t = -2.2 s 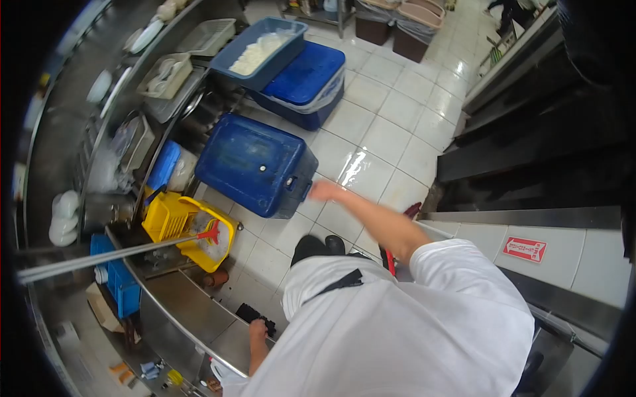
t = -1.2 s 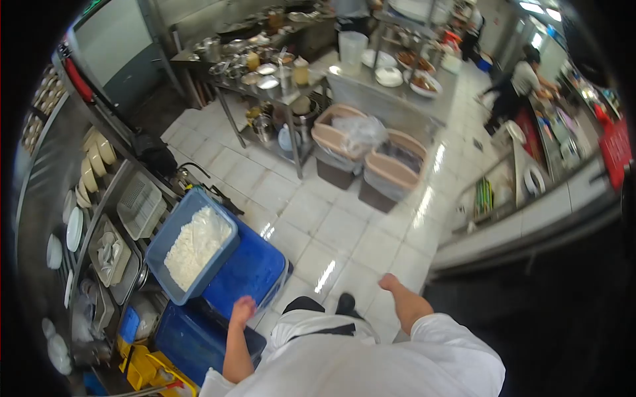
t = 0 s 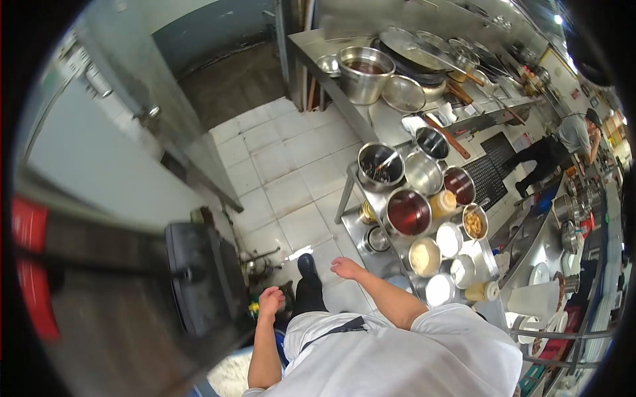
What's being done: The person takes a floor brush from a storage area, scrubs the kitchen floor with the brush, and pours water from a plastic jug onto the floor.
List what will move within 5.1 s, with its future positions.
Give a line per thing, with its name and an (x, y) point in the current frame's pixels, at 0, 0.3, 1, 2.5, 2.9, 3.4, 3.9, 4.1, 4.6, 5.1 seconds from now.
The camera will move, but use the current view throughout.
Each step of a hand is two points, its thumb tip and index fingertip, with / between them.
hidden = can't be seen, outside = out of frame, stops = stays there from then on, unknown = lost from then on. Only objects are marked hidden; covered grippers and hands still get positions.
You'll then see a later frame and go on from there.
red-handled floor brush with green head: hidden hidden hidden (80, 175) (80, 175) (80, 175) (73, 164) (77, 132) (96, 99) (141, 59)
left hand: (280, 289)/(279, 286) (289, 151)/(291, 149) (209, 127)/(209, 132) (152, 80)/(153, 81) (131, 99)/(130, 102) (81, 146)/(80, 151) (74, 144)/(76, 146) (80, 118)/(80, 120) (132, 83)/(135, 84) (177, 49)/(182, 49)
right hand: (331, 272)/(332, 267) (316, 202)/(320, 201) (282, 77)/(284, 79) (195, 47)/(197, 46) (143, 73)/(143, 74) (117, 88)/(119, 87) (107, 90)/(107, 91) (89, 102)/(85, 107) (104, 77)/(105, 77) (150, 36)/(150, 37)

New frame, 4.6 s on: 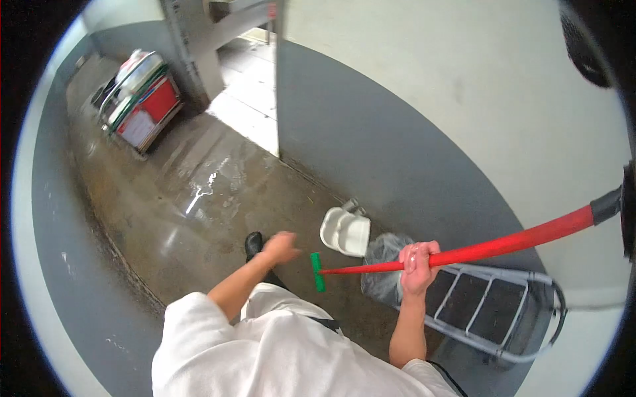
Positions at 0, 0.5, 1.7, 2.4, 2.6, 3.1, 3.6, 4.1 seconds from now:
red-handled floor brush with green head: (452, 257) (286, 51) outside outside outside outside outside outside
left hand: (298, 253)/(296, 240) (182, 134)/(181, 132) outside (307, 5)/(306, 7) outside outside outside outside
right hand: (423, 245)/(419, 255) (218, 33)/(220, 35) outside outside outside outside outside outside

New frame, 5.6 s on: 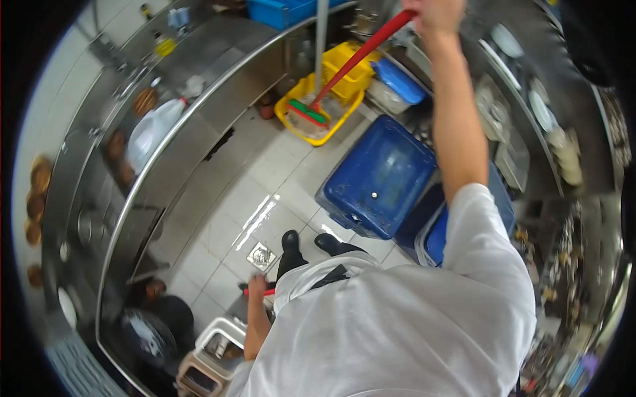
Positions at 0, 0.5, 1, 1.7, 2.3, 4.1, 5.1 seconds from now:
red-handled floor brush with green head: (360, 55) (454, 247) (468, 209) (485, 278) (448, 343) (543, 249) (526, 238)
left hand: (269, 274)/(266, 272) (442, 222)/(430, 221) (446, 173)/(437, 176) (446, 248)/(436, 256) (449, 253)/(445, 251) (492, 183)/(490, 184) (481, 173)/(479, 174)

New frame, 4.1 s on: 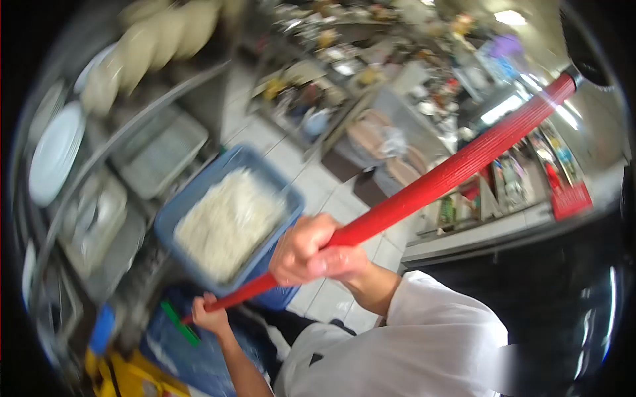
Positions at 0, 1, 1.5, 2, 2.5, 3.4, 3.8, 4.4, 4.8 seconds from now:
red-handled floor brush with green head: (343, 238) (309, 280) (192, 323) (180, 367) outside hidden outside (432, 391) outside
left hand: (200, 300)/(204, 310) (188, 310)/(191, 318) (166, 320)/(168, 326) (170, 350)/(172, 355) outside outside outside (358, 385)/(359, 389) (343, 385)/(346, 390)
right hand: (301, 281)/(316, 270) (262, 305)/(274, 287) (212, 335)/(228, 321) (203, 392)/(213, 380) unknown

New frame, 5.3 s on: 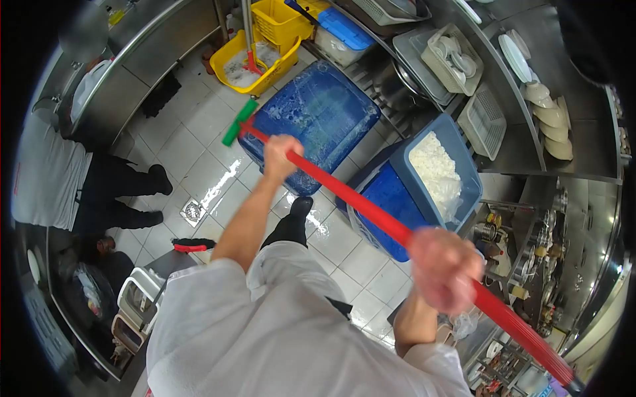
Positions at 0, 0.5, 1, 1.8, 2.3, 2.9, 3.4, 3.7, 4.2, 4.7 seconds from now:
red-handled floor brush with green head: (358, 202) (412, 173) (482, 236) (486, 232) (445, 177) (487, 134) (460, 94) (465, 101) (488, 195) (450, 229)
left hand: (308, 156)/(302, 162) (344, 143)/(339, 147) (407, 187)/(404, 192) (412, 188)/(411, 193) (365, 142)/(364, 145) (423, 121)/(419, 122) (408, 79)/(405, 79) (411, 82)/(407, 80) (432, 173)/(429, 172) (386, 185)/(377, 191)
right hand: (474, 285)/(467, 292) (540, 235)/(531, 243) (563, 279)/(558, 276) (553, 267)/(549, 268) (532, 209)/(531, 214) (584, 163)/(579, 171) (540, 112)/(536, 125) (532, 114)/(531, 124) (578, 232)/(572, 235) (541, 283)/(536, 279)

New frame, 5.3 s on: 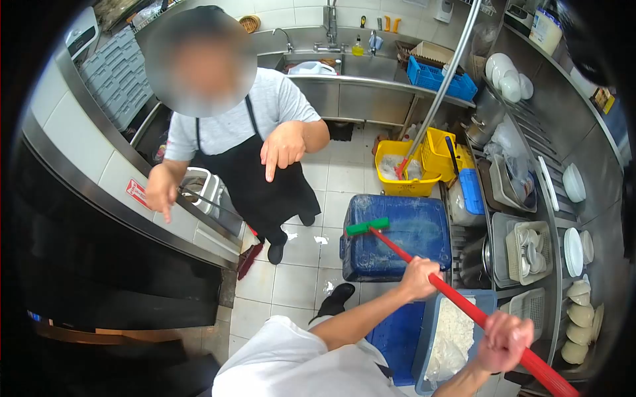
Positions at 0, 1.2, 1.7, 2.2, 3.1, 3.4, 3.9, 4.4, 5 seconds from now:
red-handled floor brush with green head: (457, 299) (468, 334) (470, 344) (477, 298) (339, 246) (275, 239) (348, 157) (392, 94) (347, 86)
left hand: (440, 274)/(431, 275) (429, 290)/(425, 290) (442, 294)/(437, 293) (464, 280)/(462, 275) (382, 245)/(384, 239) (325, 253)/(327, 244) (366, 157)/(369, 155) (357, 135)/(371, 127) (361, 141)/(362, 140)
right hand: (510, 327)/(507, 336) (529, 374)/(525, 378) (523, 386)/(514, 394) (523, 299)/(513, 308) (298, 214)/(287, 227) (154, 204)/(153, 219) (341, 124)/(334, 127) (396, 87)/(388, 93) outside/(294, 3)

